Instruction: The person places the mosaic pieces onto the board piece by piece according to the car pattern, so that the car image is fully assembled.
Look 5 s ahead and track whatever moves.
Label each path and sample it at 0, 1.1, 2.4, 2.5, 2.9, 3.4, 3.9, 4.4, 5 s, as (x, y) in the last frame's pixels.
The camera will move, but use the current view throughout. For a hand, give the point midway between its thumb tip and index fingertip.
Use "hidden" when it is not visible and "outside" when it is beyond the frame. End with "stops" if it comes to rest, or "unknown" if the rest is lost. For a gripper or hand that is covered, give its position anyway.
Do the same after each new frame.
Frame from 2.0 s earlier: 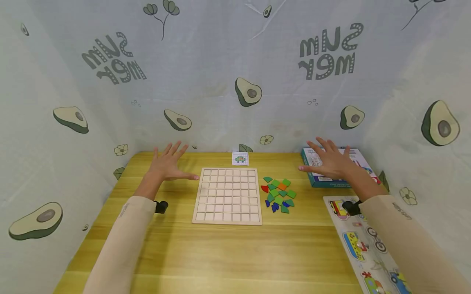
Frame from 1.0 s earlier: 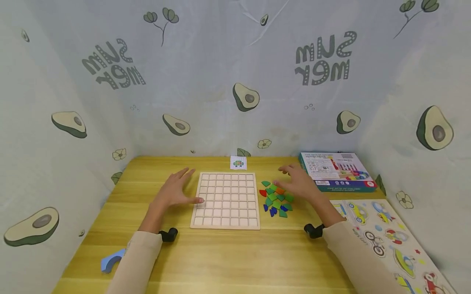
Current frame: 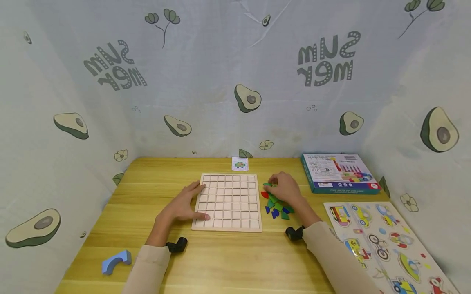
dark green quarter-circle tile: (266, 185) (265, 183) (228, 188) (225, 188) (220, 190) stops
right hand: (276, 187) (276, 185) (238, 188) (235, 189) (229, 191) (229, 192) (240, 188) (272, 185) (287, 188)

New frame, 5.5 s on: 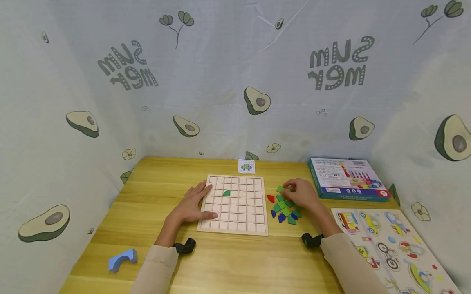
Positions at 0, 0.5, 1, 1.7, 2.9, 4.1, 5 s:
light green square tile: (280, 189) (281, 189) (277, 187) (261, 188) (235, 192) stops
right hand: (292, 190) (293, 192) (288, 189) (272, 190) (245, 194) (259, 191) (296, 189)

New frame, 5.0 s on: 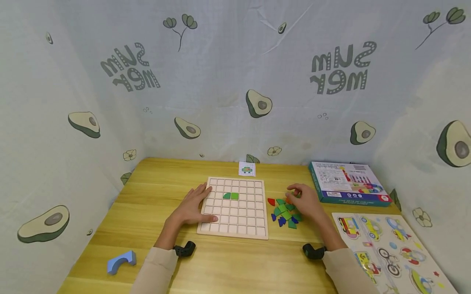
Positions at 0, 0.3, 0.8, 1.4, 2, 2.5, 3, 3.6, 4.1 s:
dark green quarter-circle tile: (280, 201) (280, 201) (280, 201) (280, 201) (280, 201) (278, 196) (278, 196) (273, 194) (260, 194)
right hand: (296, 192) (301, 194) (303, 193) (303, 194) (291, 200) (288, 197) (287, 198) (283, 197) (269, 196)

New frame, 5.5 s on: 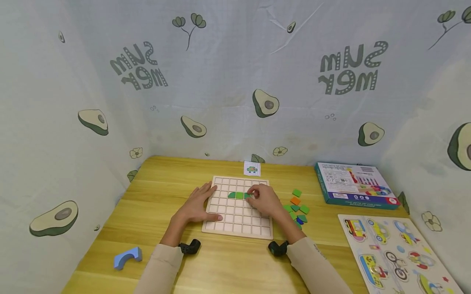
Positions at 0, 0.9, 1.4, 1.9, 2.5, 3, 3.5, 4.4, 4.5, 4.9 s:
dark green quarter-circle tile: (282, 212) (282, 212) (283, 211) (281, 207) (280, 203) (265, 194) (239, 195) (222, 201) stops
right hand: (256, 198) (287, 198) (291, 210) (291, 208) (291, 205) (277, 197) (252, 199) (232, 202) stops

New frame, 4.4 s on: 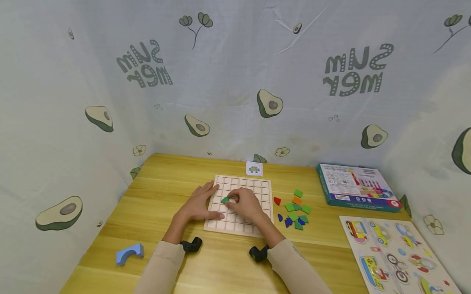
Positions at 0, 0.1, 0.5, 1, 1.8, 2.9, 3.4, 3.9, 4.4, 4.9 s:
light green square tile: (298, 194) (298, 194) (298, 194) (298, 194) (298, 194) (296, 191) (293, 189) (276, 192) (254, 195) (239, 198)
right hand: (235, 201) (235, 201) (235, 201) (254, 199) (302, 192) (308, 195) (305, 192) (286, 195) (264, 197) (249, 202)

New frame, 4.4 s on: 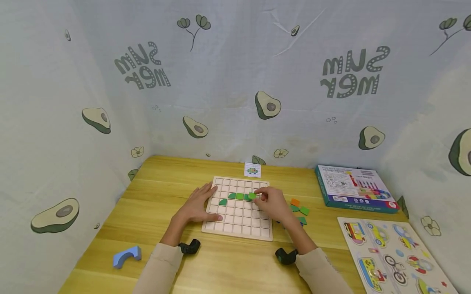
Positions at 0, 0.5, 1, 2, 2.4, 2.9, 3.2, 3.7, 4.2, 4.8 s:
light green square tile: (252, 196) (237, 200) (231, 202) stops
orange square tile: (295, 203) (295, 203) (295, 203) (295, 203) (295, 203) (295, 203) (294, 200) (291, 197) (291, 197) (285, 195)
right hand: (263, 199) (247, 203) (241, 204) (256, 201) (282, 199) (303, 198) (302, 199) (299, 197) (301, 199) (294, 196)

